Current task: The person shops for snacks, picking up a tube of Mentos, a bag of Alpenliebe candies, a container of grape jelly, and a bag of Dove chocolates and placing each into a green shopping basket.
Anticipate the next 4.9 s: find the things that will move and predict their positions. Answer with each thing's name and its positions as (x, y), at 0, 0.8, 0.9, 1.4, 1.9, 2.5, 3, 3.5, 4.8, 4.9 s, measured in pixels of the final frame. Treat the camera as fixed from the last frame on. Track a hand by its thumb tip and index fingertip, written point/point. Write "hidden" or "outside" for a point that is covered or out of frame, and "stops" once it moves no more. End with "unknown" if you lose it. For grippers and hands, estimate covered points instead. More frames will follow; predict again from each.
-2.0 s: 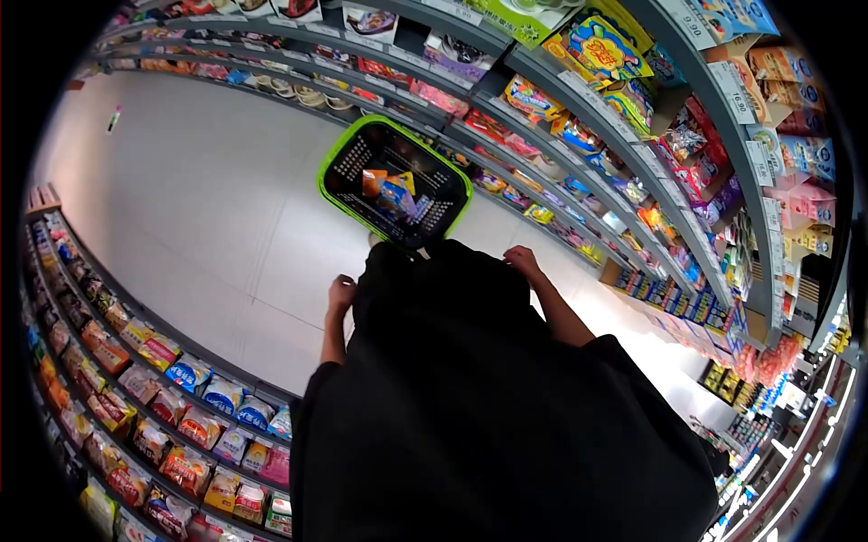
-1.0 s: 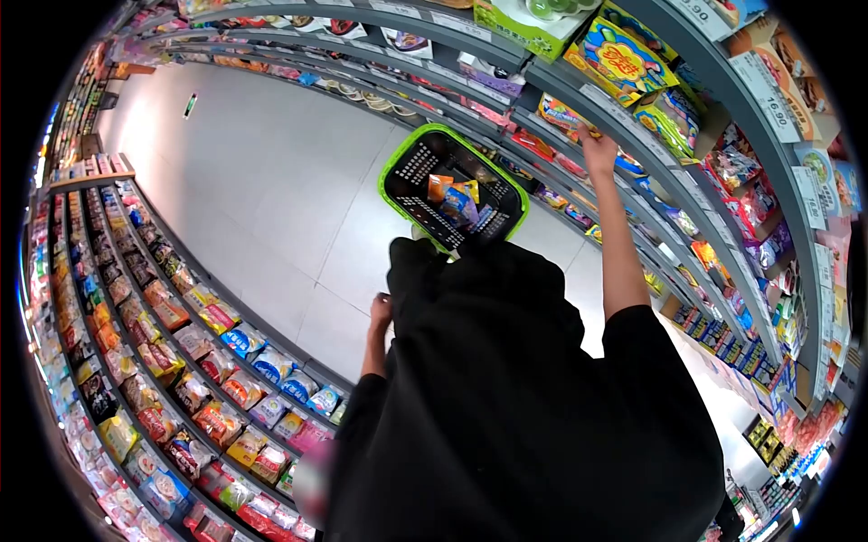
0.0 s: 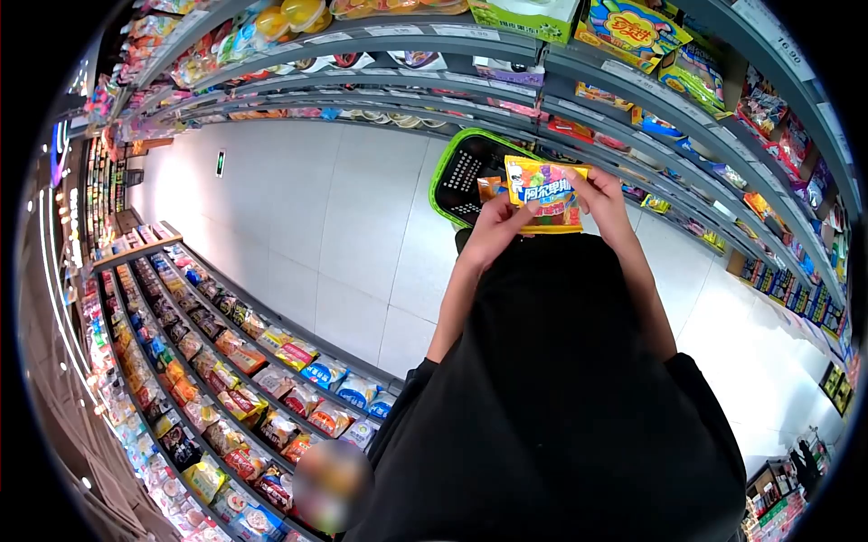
yellow Alpenliebe candy bag: (545, 194) (530, 192) (526, 196) (531, 224) (549, 225) (527, 184) (497, 187) stops
left hand: (528, 198)/(536, 198) (513, 206)/(517, 201) (511, 210)/(515, 205) (514, 225)/(518, 227) (507, 286)/(490, 289) (486, 273)/(467, 279) (476, 259)/(459, 265) (478, 249)/(463, 256) (467, 260)/(466, 261) (465, 258)/(464, 259)
right hand: (569, 174)/(565, 181) (547, 200)/(543, 204) (544, 214)/(539, 212) (535, 238)/(533, 234) (533, 232)/(539, 232) (518, 194)/(525, 194) (532, 219)/(532, 220) (539, 224)/(540, 227) (625, 247)/(623, 250) (624, 243)/(621, 245)

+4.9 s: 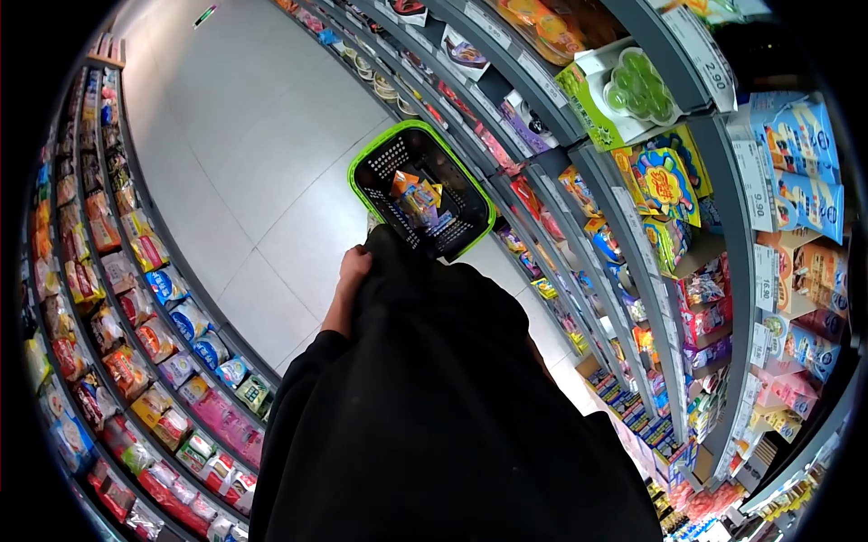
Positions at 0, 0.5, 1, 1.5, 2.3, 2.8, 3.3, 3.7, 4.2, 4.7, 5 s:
purple grape-shaped jelly pack: (530, 119) (530, 119) (530, 119) (530, 119) (530, 119) (530, 119) (529, 119) (529, 118) (528, 117) (451, 135) (404, 146)
left hand: (368, 252)/(366, 252) (349, 233)/(349, 236) (317, 233)/(319, 235) (301, 236)/(304, 239) (313, 231)/(313, 234) (323, 238)/(323, 242) (321, 228)/(321, 231) (315, 216)/(314, 223) (309, 219)/(309, 225) (303, 218)/(299, 228) (330, 165)/(330, 177)
right hand: (511, 312)/(508, 312) (506, 289)/(503, 290) (472, 271)/(470, 272) (451, 262)/(449, 263) (513, 193)/(519, 188) (549, 162)/(571, 154) (570, 156)/(575, 157) (589, 150)/(592, 155) (577, 128)/(584, 132) (487, 129)/(488, 124) (431, 132)/(429, 130)

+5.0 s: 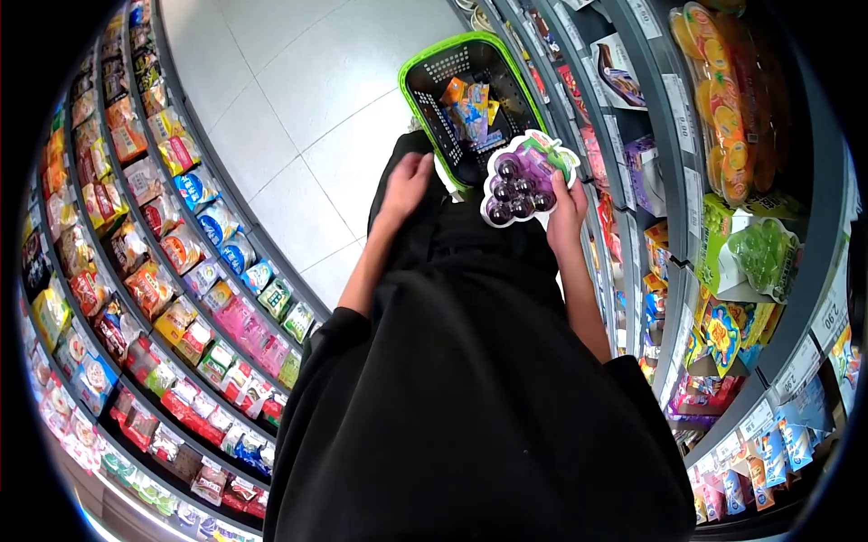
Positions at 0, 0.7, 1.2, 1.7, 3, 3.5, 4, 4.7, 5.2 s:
purple grape-shaped jelly pack: (526, 180) (494, 171) (488, 125) hidden (476, 103) stops
left hand: (429, 159)/(424, 164) (421, 160)/(409, 154) (403, 175)/(381, 160) (409, 167)/(389, 148) (405, 183)/(403, 180) (411, 174)/(410, 173) (401, 165)/(404, 162) (366, 124)/(369, 124) (348, 109)/(351, 111)
right hand: (560, 174)/(556, 165) (487, 144)/(492, 151) (485, 114)/(490, 112) (487, 142)/(487, 144) (554, 229)/(550, 229) (563, 221)/(560, 220) (560, 227)/(558, 227) (554, 178)/(551, 177) (641, 97)/(642, 100)

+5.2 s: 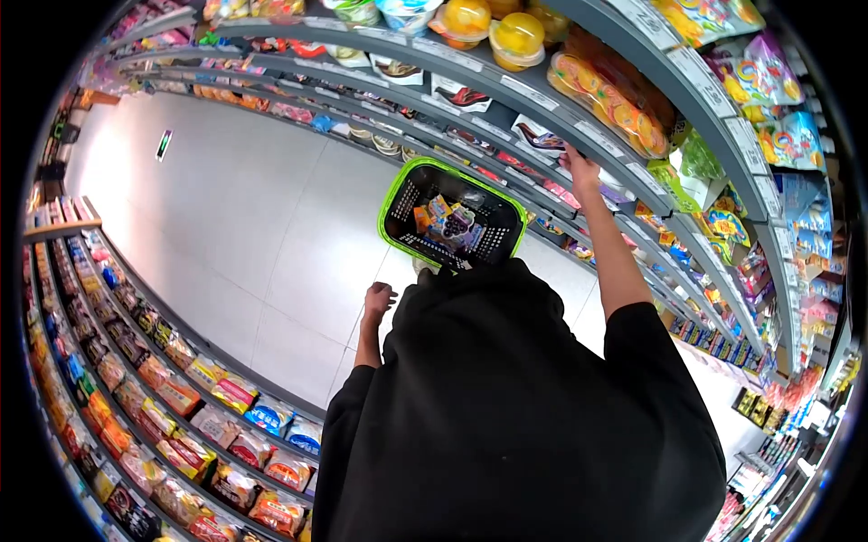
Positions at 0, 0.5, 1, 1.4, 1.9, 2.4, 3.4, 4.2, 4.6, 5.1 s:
white and purple Dove chocolate bag: (540, 137) (511, 136) (448, 203) (439, 210) (460, 204) (478, 190) (436, 221) (436, 230) (435, 217) (435, 209)
left hand: (390, 289)/(392, 289) (372, 310)/(375, 308) (419, 247)/(410, 215) (432, 231)/(431, 219) (453, 224)/(448, 212) (472, 210)/(465, 200) (451, 248)/(443, 236) (432, 248)/(429, 259) (425, 307)/(402, 318) (419, 299)/(399, 302)
right hand: (567, 143)/(569, 143) (521, 153)/(522, 155) (476, 201)/(475, 204) (466, 198)/(465, 203) (480, 222)/(477, 224) (490, 229)/(486, 224) (458, 247)/(458, 243) (443, 247)/(447, 249) (445, 234)/(450, 235) (445, 219)/(451, 220)

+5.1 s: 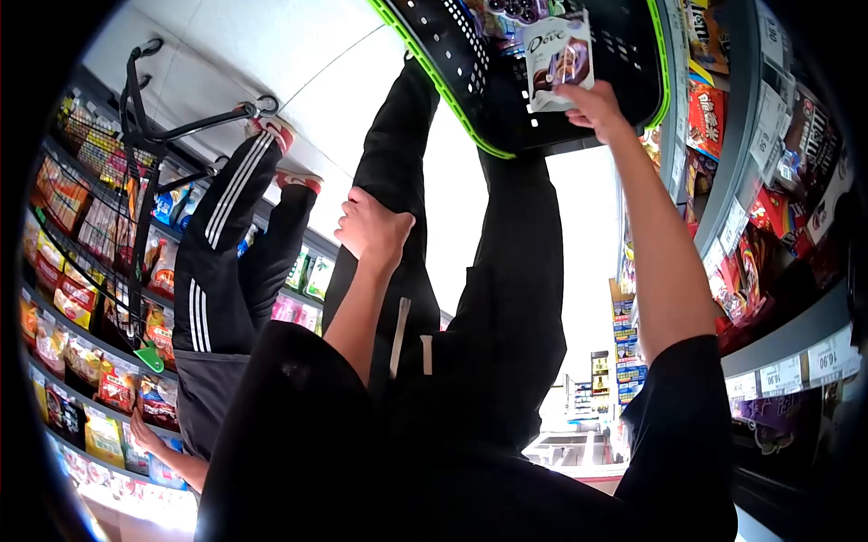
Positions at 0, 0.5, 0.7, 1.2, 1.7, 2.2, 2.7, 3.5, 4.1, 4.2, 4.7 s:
white and purple Dove chocolate bag: (559, 61) (542, 30) (525, 22) stops
left hand: (398, 221)/(358, 203) (403, 196)/(362, 183) (403, 192)/(363, 178) (395, 183)/(358, 168) (393, 168)/(351, 155) (393, 157)/(340, 148) (394, 214)/(353, 186) (305, 259)/(307, 226) (256, 248)/(262, 223) (227, 266)/(239, 237) unknown
right hand: (557, 89)/(562, 91) (546, 48)/(550, 50) (526, 78)/(528, 77) (532, 61)/(530, 65) (530, 119)/(524, 121) (617, 314)/(607, 307) (614, 398)/(601, 390) unknown

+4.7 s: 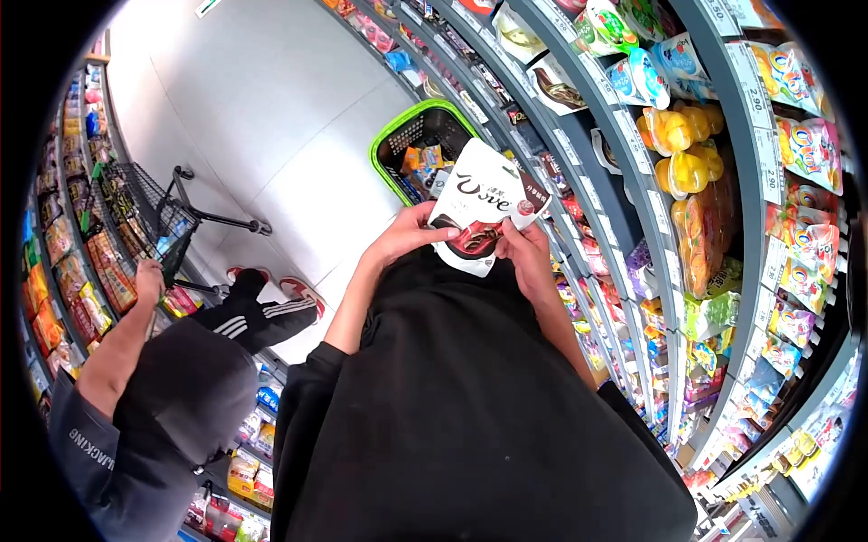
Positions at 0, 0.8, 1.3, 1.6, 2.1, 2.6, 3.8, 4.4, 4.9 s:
white and red Dove chocolate bag: (484, 207) (479, 162) (486, 162) (478, 159) (458, 171) (431, 158) (422, 166) (415, 155) (415, 155)
left hand: (453, 228)/(455, 213) (470, 198)/(466, 178) (480, 178)/(477, 172) (466, 167)/(460, 171) (379, 198)/(372, 199) (368, 235)/(343, 236) (370, 215)/(350, 204) (378, 212)/(357, 208) (358, 213)/(347, 226)
right hand: (508, 220)/(500, 221) (495, 191)/(483, 180) (497, 180)/(486, 174) (487, 176)/(484, 170) (461, 176)/(469, 174) (435, 163)/(445, 162) (430, 180)/(432, 179) (421, 184)/(420, 187) (526, 219)/(524, 222)

